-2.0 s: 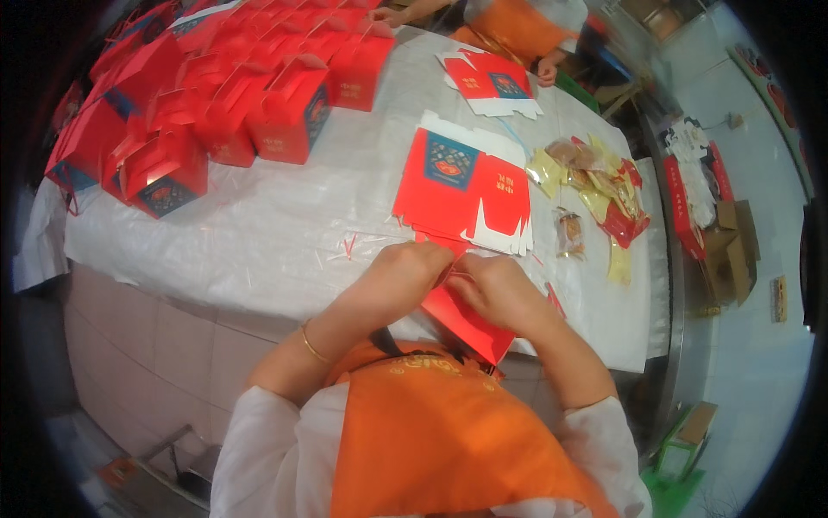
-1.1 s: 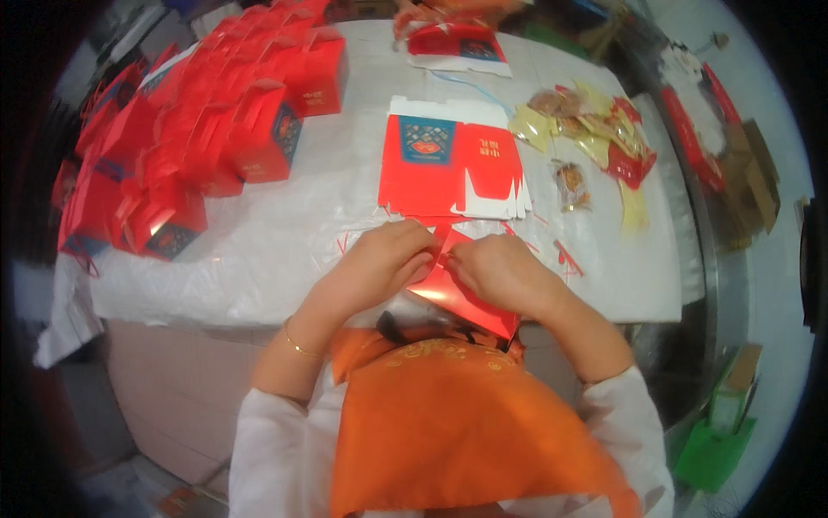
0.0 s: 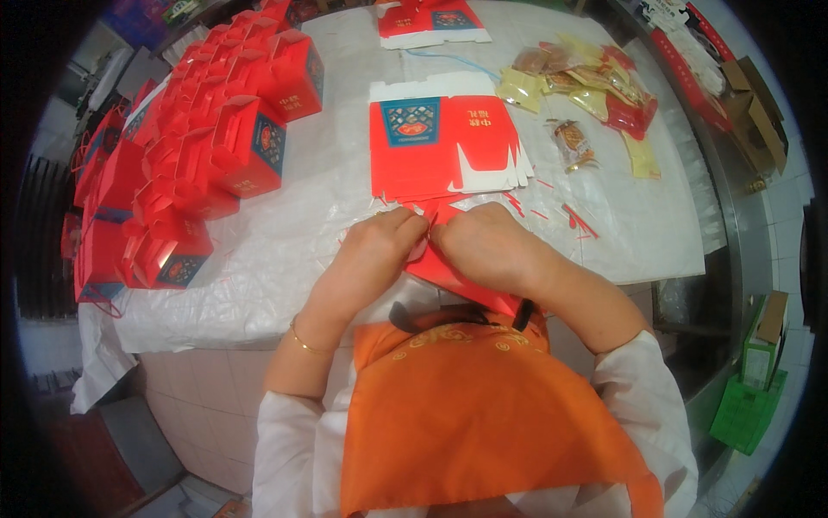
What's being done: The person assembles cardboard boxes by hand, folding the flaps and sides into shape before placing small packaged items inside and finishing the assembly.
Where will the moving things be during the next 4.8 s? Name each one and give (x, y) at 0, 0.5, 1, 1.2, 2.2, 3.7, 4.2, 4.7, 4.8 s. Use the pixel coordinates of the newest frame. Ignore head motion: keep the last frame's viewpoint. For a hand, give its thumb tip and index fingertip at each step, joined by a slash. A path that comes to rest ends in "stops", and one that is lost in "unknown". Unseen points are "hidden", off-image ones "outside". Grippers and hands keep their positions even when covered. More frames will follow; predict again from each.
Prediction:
red cardboard gift box: (450, 263) (453, 261) (459, 260) (460, 260) (459, 258) (454, 257) (480, 247) (484, 253) (481, 254)
left hand: (407, 242)/(417, 231) (415, 239)/(413, 230) (417, 237)/(413, 229) (417, 235)/(413, 228) (423, 214)/(422, 209) (419, 226)/(421, 218) (404, 227)/(410, 217) (461, 243)/(464, 231) (453, 240)/(452, 235)
right hand: (457, 248)/(459, 248) (437, 236)/(444, 223) (442, 231)/(435, 222) (451, 227)/(441, 222) (457, 226)/(443, 225) (463, 236)/(465, 226) (555, 219)/(551, 215) (531, 246)/(535, 240) (538, 241)/(540, 232)

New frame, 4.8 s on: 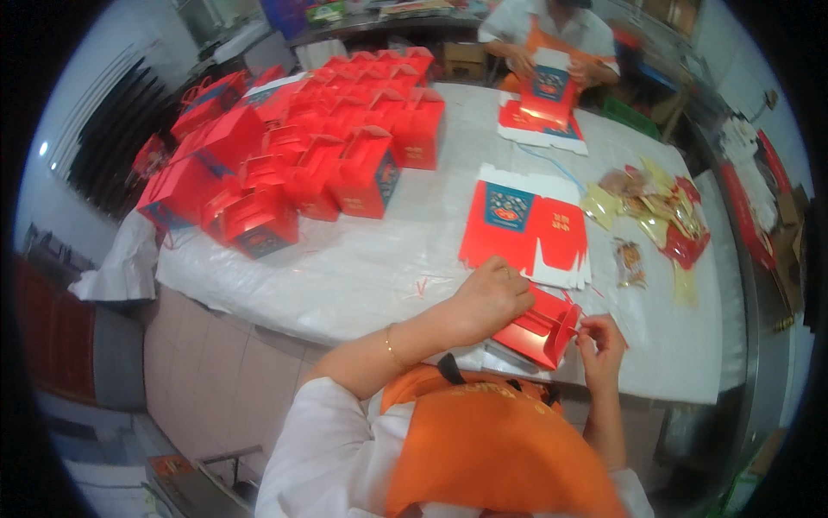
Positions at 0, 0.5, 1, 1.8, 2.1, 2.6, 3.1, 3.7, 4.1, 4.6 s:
red cardboard gift box: (533, 329) (331, 235) (310, 233) (306, 226) (304, 226) (331, 223) (327, 223) (311, 227) stops
left hand: (515, 312)/(516, 308) (314, 222)/(317, 215) (338, 265)/(339, 247) (347, 217)/(345, 207) (349, 216)/(349, 206) (331, 222)/(319, 184) (338, 239)/(327, 200) (331, 234)/(310, 202) (401, 298)/(390, 262) (458, 255)/(452, 240)
right hand: (579, 335)/(583, 327) (556, 333)/(556, 326) (513, 348)/(511, 332) (502, 355)/(496, 336) (503, 355)/(496, 337) (458, 306)/(460, 302) (343, 224)/(345, 223) (375, 243)/(378, 247) (442, 349)/(431, 336) (575, 285)/(580, 265)

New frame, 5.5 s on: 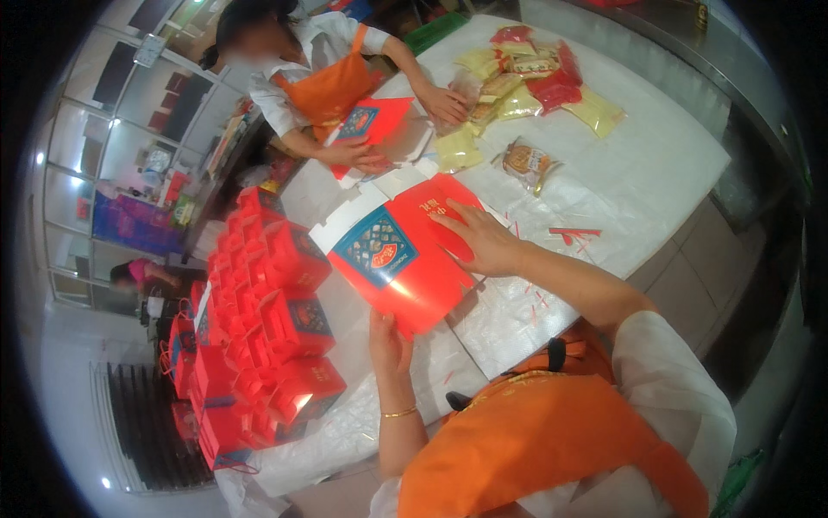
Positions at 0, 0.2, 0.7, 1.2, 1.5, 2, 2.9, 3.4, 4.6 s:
red cardboard gift box: (406, 249) (396, 258) (409, 333) (365, 384) (358, 389) (361, 368) (418, 348) (394, 356) (396, 362)
left hand: (385, 307)/(383, 286) (395, 324)/(392, 301) (387, 373)/(378, 333) (303, 408)/(299, 368) (270, 404)/(302, 383) (283, 369)/(297, 372) (386, 297)/(385, 315) (278, 326)/(313, 315) (397, 404)/(321, 365)
right hand: (453, 258)/(435, 215) (448, 246)/(434, 216) (469, 344)/(435, 315) (471, 362)/(442, 340) (463, 364)/(433, 340) (462, 331)/(434, 321) (436, 307)/(388, 259) (438, 302)/(379, 283) (453, 316)/(396, 296)

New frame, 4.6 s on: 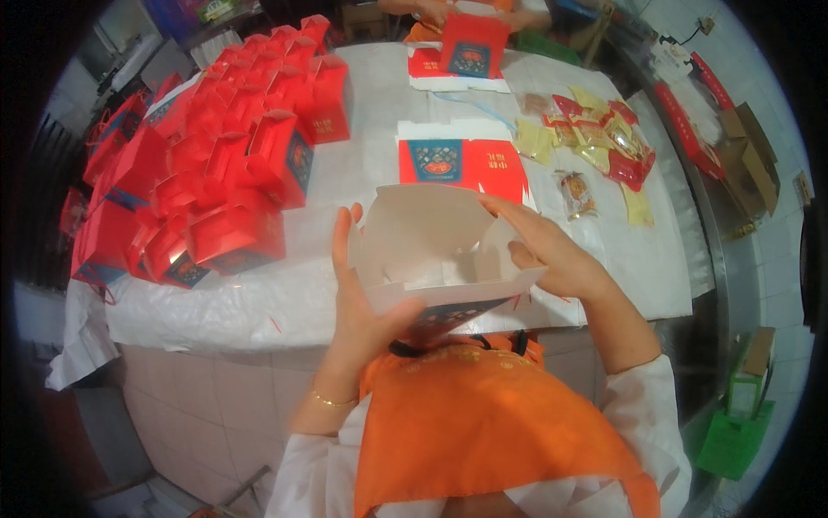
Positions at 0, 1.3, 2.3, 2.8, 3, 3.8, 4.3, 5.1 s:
red cardboard gift box: (440, 259) (430, 252) (436, 255) (420, 266) (423, 273) (433, 279) (439, 294) (455, 311)
left hand: (435, 301)/(340, 209) (381, 267)/(364, 220) (354, 263)/(355, 227) (347, 248)/(345, 229) (347, 255)/(346, 234) (374, 266)/(374, 241) (401, 295)/(404, 249) (414, 300)/(425, 250)
right hand: (518, 253)/(480, 201) (475, 267)/(475, 220) (496, 254)/(485, 241) (478, 274)/(472, 239) (475, 258)/(475, 189) (488, 279)/(453, 257) (470, 295)/(460, 253) (477, 305)/(449, 250)

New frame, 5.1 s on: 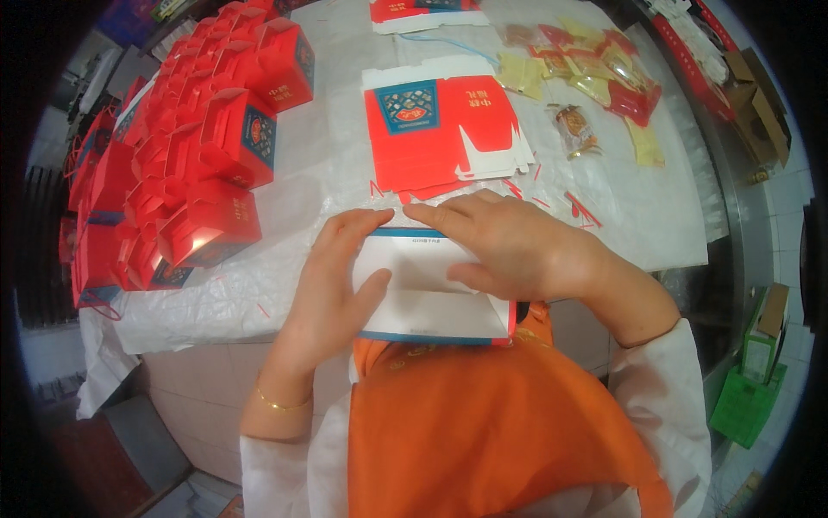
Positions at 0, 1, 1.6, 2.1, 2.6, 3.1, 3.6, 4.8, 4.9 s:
red cardboard gift box: (432, 285) (397, 182) (414, 190) (393, 228) (379, 227) (383, 240) (387, 248) (388, 217) (396, 214)
pastry in clear wrapper: (573, 129) (573, 129) (573, 129) (573, 129) (565, 125) (536, 58) (496, 62) (562, 122) (561, 128)
pale yellow snack packet: (520, 75) (520, 75) (520, 75) (520, 75) (520, 75) (520, 75) (499, 82) (540, 150) (538, 159)
left hand: (383, 278)/(389, 218) (367, 240)/(369, 207) (407, 274)/(390, 226) (393, 279)/(387, 253) (381, 289)/(366, 254) (375, 290)/(374, 295) (381, 280)/(376, 279) (376, 283)/(349, 243) (379, 279)/(352, 238)
right hand: (460, 274)/(419, 213) (434, 248)/(425, 205) (456, 247)/(465, 152) (443, 273)/(441, 191) (555, 127)/(584, 121) (530, 72)/(544, 61) (497, 94)/(502, 54) (553, 140)/(568, 96) (557, 147)/(566, 109)

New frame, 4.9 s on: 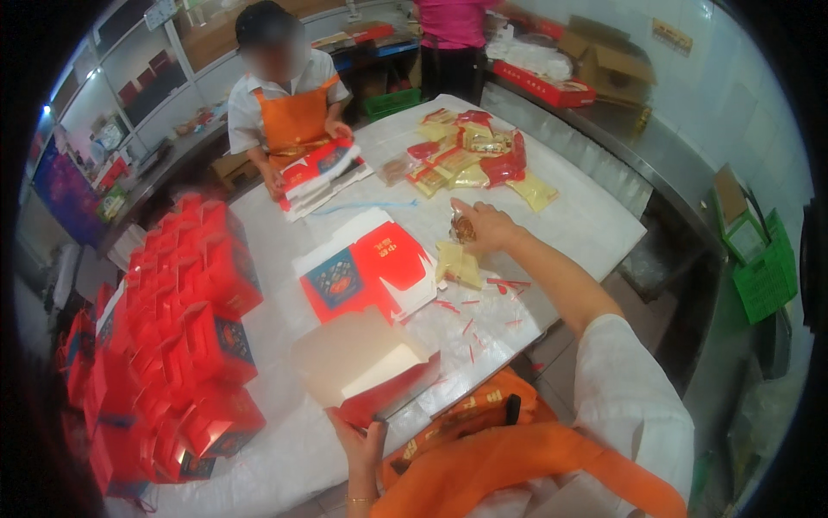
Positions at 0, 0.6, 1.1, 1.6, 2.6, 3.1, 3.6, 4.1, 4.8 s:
red cardboard gift box: (365, 366) (367, 363) (383, 356) (377, 356) (383, 350) (387, 353) (386, 360) (396, 360) (393, 355)
pastry in clear wrapper: (462, 229) (444, 252) (456, 221) (359, 356) (371, 354) hidden hidden hidden hidden
pale yellow snack packet: (458, 265) (440, 272) (451, 231) (332, 373) hidden hidden hidden hidden hidden
left hand: (374, 422)/(339, 398) (378, 420)/(334, 392) (397, 418)/(324, 387) (392, 398)/(313, 361) (392, 385)/(313, 340) (363, 379)/(336, 352) (378, 391)/(335, 377) (365, 379)/(349, 370) (368, 376)/(343, 367)
right hand: (467, 246)/(459, 211) (451, 278)/(450, 249) (462, 231)/(458, 195) (373, 359)/(331, 312) (418, 338)/(375, 278) (412, 359)/(381, 328) (415, 359)/(392, 325) (410, 356)/(389, 327) (407, 349)/(398, 332)

